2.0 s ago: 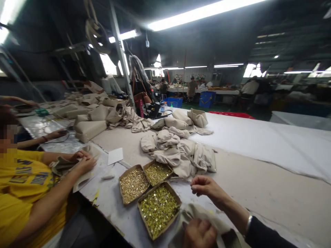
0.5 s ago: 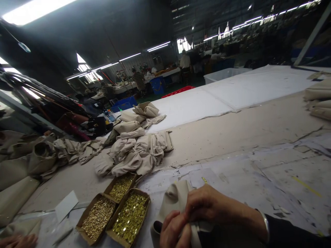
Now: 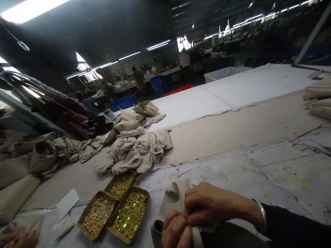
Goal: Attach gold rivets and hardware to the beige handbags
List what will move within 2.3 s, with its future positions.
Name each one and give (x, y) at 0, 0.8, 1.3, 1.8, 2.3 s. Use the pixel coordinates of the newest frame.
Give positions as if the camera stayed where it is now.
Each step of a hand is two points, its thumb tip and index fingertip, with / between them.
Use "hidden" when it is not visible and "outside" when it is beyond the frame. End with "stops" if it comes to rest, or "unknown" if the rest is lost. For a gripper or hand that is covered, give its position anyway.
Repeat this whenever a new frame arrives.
left hand: (188, 233)/(190, 228) (185, 231)/(188, 228) (183, 231)/(187, 226) (181, 231)/(185, 225) (181, 222)/(185, 218)
right hand: (191, 228)/(191, 222) (190, 224)/(187, 222) (190, 224)/(186, 219) (186, 223)/(183, 220) (182, 216)/(186, 213)

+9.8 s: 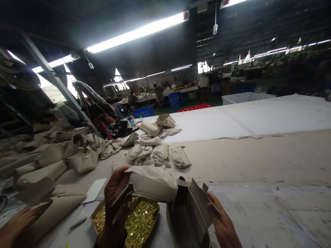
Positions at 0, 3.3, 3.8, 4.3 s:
right hand: (210, 202)/(205, 194) (137, 199)/(139, 196) (137, 196)/(136, 200) (132, 188)/(135, 187)

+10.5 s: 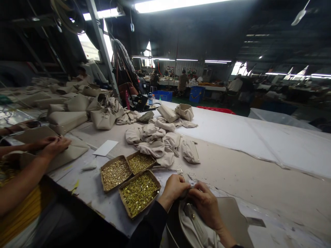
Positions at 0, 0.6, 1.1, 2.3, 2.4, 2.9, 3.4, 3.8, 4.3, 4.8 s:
beige leather handbag: (217, 222) (218, 223) (217, 222) (216, 219) (215, 219) (211, 218) (207, 217) (199, 218) (201, 214) (195, 215)
beige zippered fabric liner pouch: (198, 227) (198, 227) (199, 227) (197, 224) (197, 224) (198, 227) (198, 227) (195, 225) (200, 224) (200, 219)
left hand: (188, 186)/(184, 187) (189, 187)/(184, 189) (189, 187)/(185, 189) (189, 187)/(185, 189) (189, 187)/(185, 189) (187, 189)/(183, 189) (186, 195)/(187, 188) (186, 190)/(186, 186) (192, 192)/(186, 185) (188, 190)/(185, 185)
right hand: (191, 194)/(189, 197) (192, 193)/(189, 196) (192, 193)/(188, 195) (193, 193)/(190, 186) (192, 193)/(190, 187) (191, 195)/(190, 188) (187, 190)/(188, 187) (189, 189)/(187, 185) (187, 191)/(189, 190) (189, 190)/(191, 191)

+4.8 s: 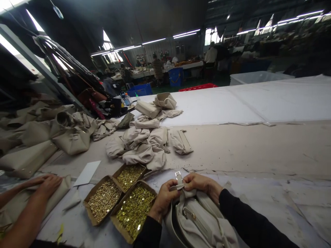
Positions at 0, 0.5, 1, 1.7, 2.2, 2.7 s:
beige leather handbag: (195, 217) (196, 218) (201, 212) (200, 210) (201, 212) (200, 207)
left hand: (182, 193)/(180, 186) (181, 190)/(182, 185) (179, 188)/(178, 185) (180, 188)/(174, 189) (176, 190)/(175, 190) (177, 191)/(173, 192)
right hand: (185, 191)/(187, 189) (184, 190)/(187, 186) (183, 190)/(182, 187) (180, 191)/(179, 185) (182, 194)/(180, 189) (181, 192)/(181, 190)

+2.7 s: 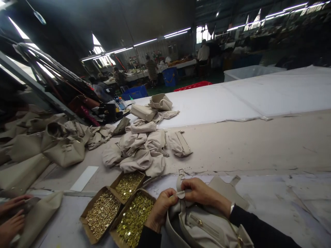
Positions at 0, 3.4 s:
right hand: (183, 198)/(183, 196) (113, 203)/(120, 199)

